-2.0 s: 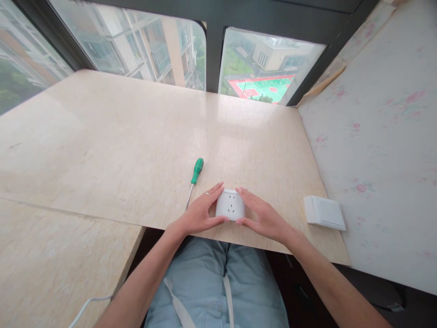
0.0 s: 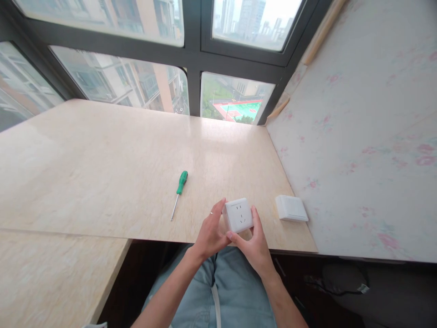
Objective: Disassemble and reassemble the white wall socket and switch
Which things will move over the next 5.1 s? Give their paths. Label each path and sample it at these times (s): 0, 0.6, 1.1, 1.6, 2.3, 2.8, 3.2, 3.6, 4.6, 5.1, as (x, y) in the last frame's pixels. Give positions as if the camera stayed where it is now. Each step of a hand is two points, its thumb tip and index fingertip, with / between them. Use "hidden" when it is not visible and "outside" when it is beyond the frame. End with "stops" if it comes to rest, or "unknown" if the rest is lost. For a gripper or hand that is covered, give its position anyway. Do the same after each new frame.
white wall socket: (238, 215) (242, 217) (244, 215) (256, 195) (261, 201) (267, 203) (272, 204) (273, 204) stops
left hand: (236, 233)/(224, 200) (237, 234)/(229, 204) (243, 230)/(227, 200) (237, 215)/(226, 190) (251, 218)/(244, 186) (259, 216)/(258, 184) (264, 217)/(263, 188) (266, 217)/(264, 188) (267, 220)/(263, 187) (270, 212)/(266, 193)
right hand: (232, 230)/(253, 206) (235, 230)/(255, 206) (235, 227)/(261, 202) (249, 201)/(275, 186) (255, 212)/(273, 201) (289, 221)/(299, 217) (292, 221)/(301, 217) (293, 220)/(300, 217) (288, 228)/(282, 224) (287, 230)/(280, 225)

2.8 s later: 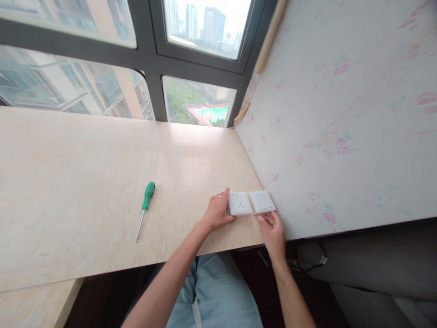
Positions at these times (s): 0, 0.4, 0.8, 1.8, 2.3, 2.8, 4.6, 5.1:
green-handled screwdriver: (145, 204) (145, 204) (145, 204) (145, 204) (145, 204) (145, 204) (150, 200) (195, 193)
left hand: (234, 217)/(230, 186) (239, 217)/(235, 188) (240, 217)/(235, 188) (241, 219)/(234, 188) (243, 211)/(238, 193) (242, 209)/(238, 194) (213, 222)/(217, 218) (209, 220)/(216, 216)
right hand: (260, 216)/(269, 211) (263, 216)/(270, 210) (263, 215)/(270, 211) (260, 223)/(255, 220) (259, 225)/(254, 221) (256, 226)/(252, 221) (145, 192)/(152, 188) unknown

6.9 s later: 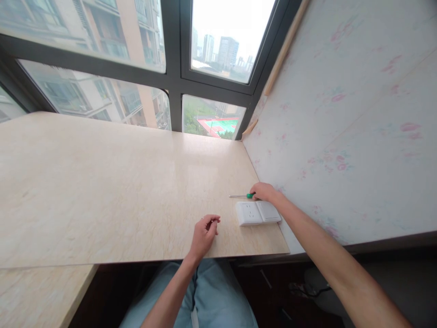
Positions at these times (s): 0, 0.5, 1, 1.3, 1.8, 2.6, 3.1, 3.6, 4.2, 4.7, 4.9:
left hand: (216, 221)/(220, 219) (216, 221)/(220, 219) (202, 218)/(207, 217) (186, 209)/(189, 207) (189, 214)/(192, 212) stops
right hand: (251, 199)/(251, 194) (251, 193)/(251, 189) (205, 207)/(204, 215) (200, 210)/(198, 218) (197, 217)/(195, 224) stops

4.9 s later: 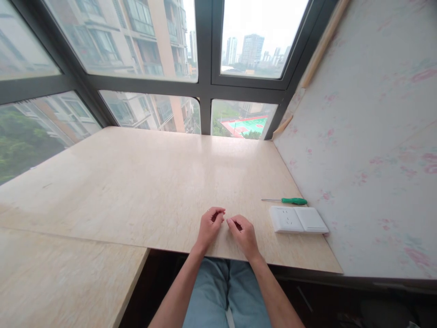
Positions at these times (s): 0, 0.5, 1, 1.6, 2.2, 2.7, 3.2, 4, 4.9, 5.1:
white wall switch: (311, 220) (311, 220) (311, 220) (311, 220) (311, 220) (311, 220) (306, 220) (313, 216) (227, 243) (225, 244)
left hand: (222, 214)/(225, 212) (222, 214)/(225, 211) (222, 214)/(225, 211) (222, 213)/(225, 211) (222, 212)/(224, 210) (224, 212)/(224, 210) (225, 212)/(224, 210) (225, 213)/(225, 212) (228, 239)/(228, 226) (226, 242)/(228, 228)
right hand: (230, 220)/(228, 226) (230, 219)/(228, 226) (229, 219)/(228, 226) (230, 219)/(228, 226) (234, 227)/(234, 236) (310, 220)/(304, 208) (309, 231)/(291, 209) (323, 230)/(308, 208) (229, 263)/(217, 228) (222, 268)/(212, 226)

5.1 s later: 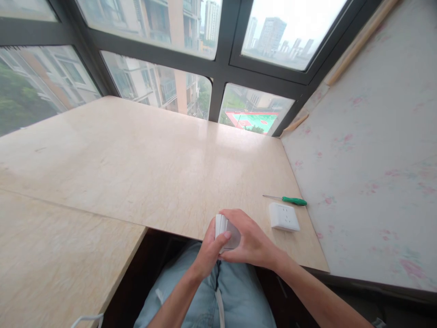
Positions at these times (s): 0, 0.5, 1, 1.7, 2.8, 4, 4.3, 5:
white wall switch: (227, 233) (225, 235) (232, 236) (216, 225) (210, 212) stops
left hand: (229, 231)/(229, 218) (215, 228)/(223, 216) (223, 242)/(231, 224) (210, 233)/(207, 207) (210, 231)/(202, 198) (207, 236)/(201, 196) (209, 235)/(201, 195) (223, 222)/(197, 195)
right hand: (222, 254)/(216, 214) (222, 260)/(235, 204) (231, 258)/(250, 210) (219, 248)/(233, 204) (220, 227)/(224, 202) (218, 232)/(225, 201) (216, 232)/(225, 202) (216, 234)/(226, 206)

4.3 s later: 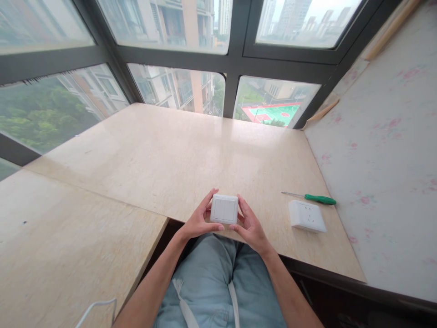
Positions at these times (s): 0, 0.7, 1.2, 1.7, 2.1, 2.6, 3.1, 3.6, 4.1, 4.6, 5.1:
white wall socket: (307, 216) (307, 216) (307, 216) (307, 216) (307, 216) (302, 213) (258, 212) (238, 207) (237, 209) (238, 212) (240, 213)
white wall switch: (224, 210) (224, 208) (218, 201) (192, 185) stops
left hand: (224, 228)/(216, 190) (238, 217)/(212, 189) (228, 208)/(205, 182) (201, 187)/(179, 170) (200, 183)/(181, 170) (203, 184)/(192, 169) (262, 238)/(248, 192) (242, 223)/(235, 193) (241, 221)/(235, 193) (241, 227)/(236, 195) (243, 232)/(240, 198)
right hand: (231, 225)/(240, 197) (230, 227)/(240, 200) (230, 226)/(241, 200) (235, 221)/(238, 201) (272, 225)/(273, 211) (300, 226)/(296, 198) (258, 231)/(257, 195) (245, 220)/(237, 189) (247, 219)/(225, 199) (248, 218)/(231, 195) (248, 227)/(235, 197)

